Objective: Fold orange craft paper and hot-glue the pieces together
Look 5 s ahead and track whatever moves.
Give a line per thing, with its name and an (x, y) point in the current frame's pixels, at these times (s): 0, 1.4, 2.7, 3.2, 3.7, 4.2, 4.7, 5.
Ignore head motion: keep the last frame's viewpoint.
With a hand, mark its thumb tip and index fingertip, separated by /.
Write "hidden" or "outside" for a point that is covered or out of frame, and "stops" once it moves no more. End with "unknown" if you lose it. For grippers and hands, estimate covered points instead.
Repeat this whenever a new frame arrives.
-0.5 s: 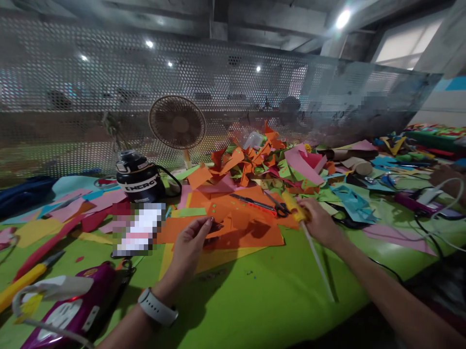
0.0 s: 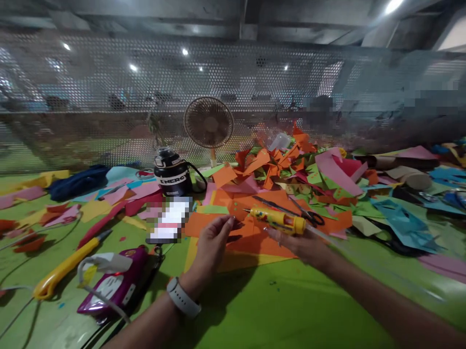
orange paper cutout with green dots: (242, 213) (246, 215) (230, 203) stops
yellow hot glue gun: hidden (276, 229) (318, 220) (316, 229) (310, 226) (309, 226) stops
left hand: (237, 218)/(237, 221) (243, 222)/(243, 223) (225, 210)/(224, 210) stops

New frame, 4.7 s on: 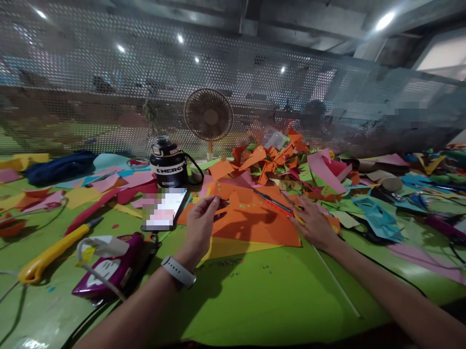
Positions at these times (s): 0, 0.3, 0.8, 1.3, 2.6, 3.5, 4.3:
orange paper cutout with green dots: (228, 193) (226, 193) (225, 193) (224, 191) (224, 192) (225, 194) (244, 208)
left hand: (222, 198)/(221, 199) (222, 197)/(221, 200) (220, 196)/(219, 199) (219, 197)/(218, 199) (218, 197)/(217, 199) (221, 199)/(219, 201) (240, 214)/(238, 213)
right hand: (290, 217)/(287, 206) (290, 217)/(287, 208) (286, 211)/(283, 194) (245, 209)/(250, 199) (253, 208)/(249, 202) (265, 189)/(254, 192) (263, 209)/(249, 201)

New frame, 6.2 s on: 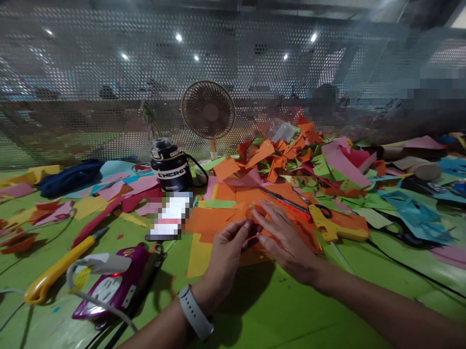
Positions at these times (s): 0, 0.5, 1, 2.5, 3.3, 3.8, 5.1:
orange paper cutout with green dots: (258, 219) (267, 224) (269, 224) (270, 231) (265, 222) (260, 219) (240, 220)
left hand: (256, 225)/(254, 220) (263, 229)/(261, 229) (264, 229)/(262, 230) (269, 234)/(259, 242) (261, 227)/(255, 232) (256, 226)/(249, 225) (259, 227)/(254, 224)
right hand: (258, 237)/(250, 212) (272, 214)/(269, 189) (273, 217)/(270, 188) (266, 224)/(264, 192) (307, 182)/(305, 212) (274, 208)/(274, 220) (316, 177)/(310, 178)

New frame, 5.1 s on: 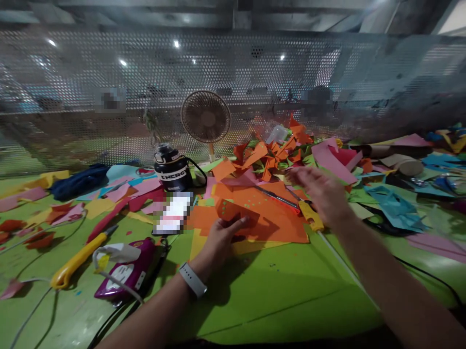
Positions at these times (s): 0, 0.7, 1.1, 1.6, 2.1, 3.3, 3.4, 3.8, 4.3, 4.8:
orange paper cutout with green dots: (234, 213) (229, 204) (229, 204) (225, 200) (227, 202) stops
yellow hot glue gun: (312, 216) (314, 215) (339, 193) (282, 197) (275, 209) stops
left hand: (251, 219)/(248, 217) (243, 214)/(239, 215) (244, 215)/(239, 214) (240, 211)/(235, 211) (242, 214)/(237, 210) (244, 214)/(240, 207) stops
right hand: (297, 173)/(293, 175) (322, 225)/(312, 216) (329, 201)/(326, 198) (271, 212)/(268, 205) (264, 224)/(257, 215) (260, 221)/(253, 214) (261, 221)/(254, 215) stops

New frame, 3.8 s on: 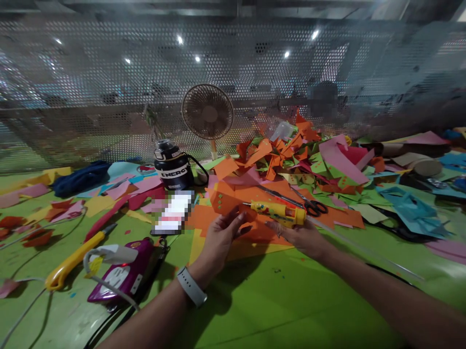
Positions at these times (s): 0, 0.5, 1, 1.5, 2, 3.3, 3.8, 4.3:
orange paper cutout with green dots: (232, 205) (232, 205) (232, 203) (231, 203) (223, 203) (227, 199) stops
yellow hot glue gun: (280, 212) (279, 212) (279, 212) (277, 217) (284, 210) (317, 211) stops
left hand: (248, 216)/(244, 208) (248, 216)/(244, 209) (248, 215)/(244, 209) (247, 218)/(244, 211) (237, 209)/(233, 206) (231, 213)/(231, 209) stops
right hand: (265, 225)/(259, 216) (266, 225)/(261, 218) (267, 225)/(260, 219) (267, 226)/(272, 230) (288, 220)/(282, 208) (308, 220)/(306, 205) (309, 213)/(312, 193) (306, 215)/(305, 202)

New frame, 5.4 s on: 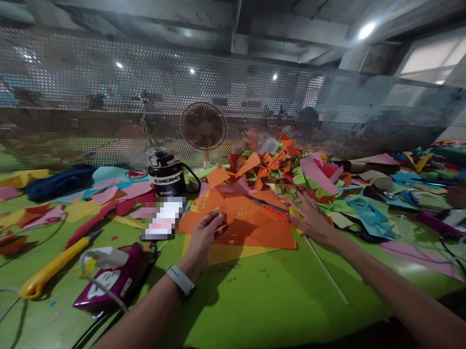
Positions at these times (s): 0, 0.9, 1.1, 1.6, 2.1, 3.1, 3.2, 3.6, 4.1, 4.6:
orange paper cutout with green dots: (216, 205) (219, 206) (223, 208) (229, 211) (229, 212) (230, 211) (230, 211) (239, 214) (243, 217) (243, 217)
left hand: (225, 215)/(221, 214) (230, 217)/(225, 215) (234, 220)/(230, 217) (244, 223)/(240, 223) (245, 224)/(244, 223) (245, 225)/(243, 221) (245, 225)/(242, 221) (251, 229)/(248, 226) (255, 234)/(253, 233) (255, 232)/(251, 233)
right hand: (286, 215)/(286, 198) (255, 209)/(249, 204) (270, 194)/(249, 201) (253, 215)/(238, 212) (245, 228)/(238, 212) unknown

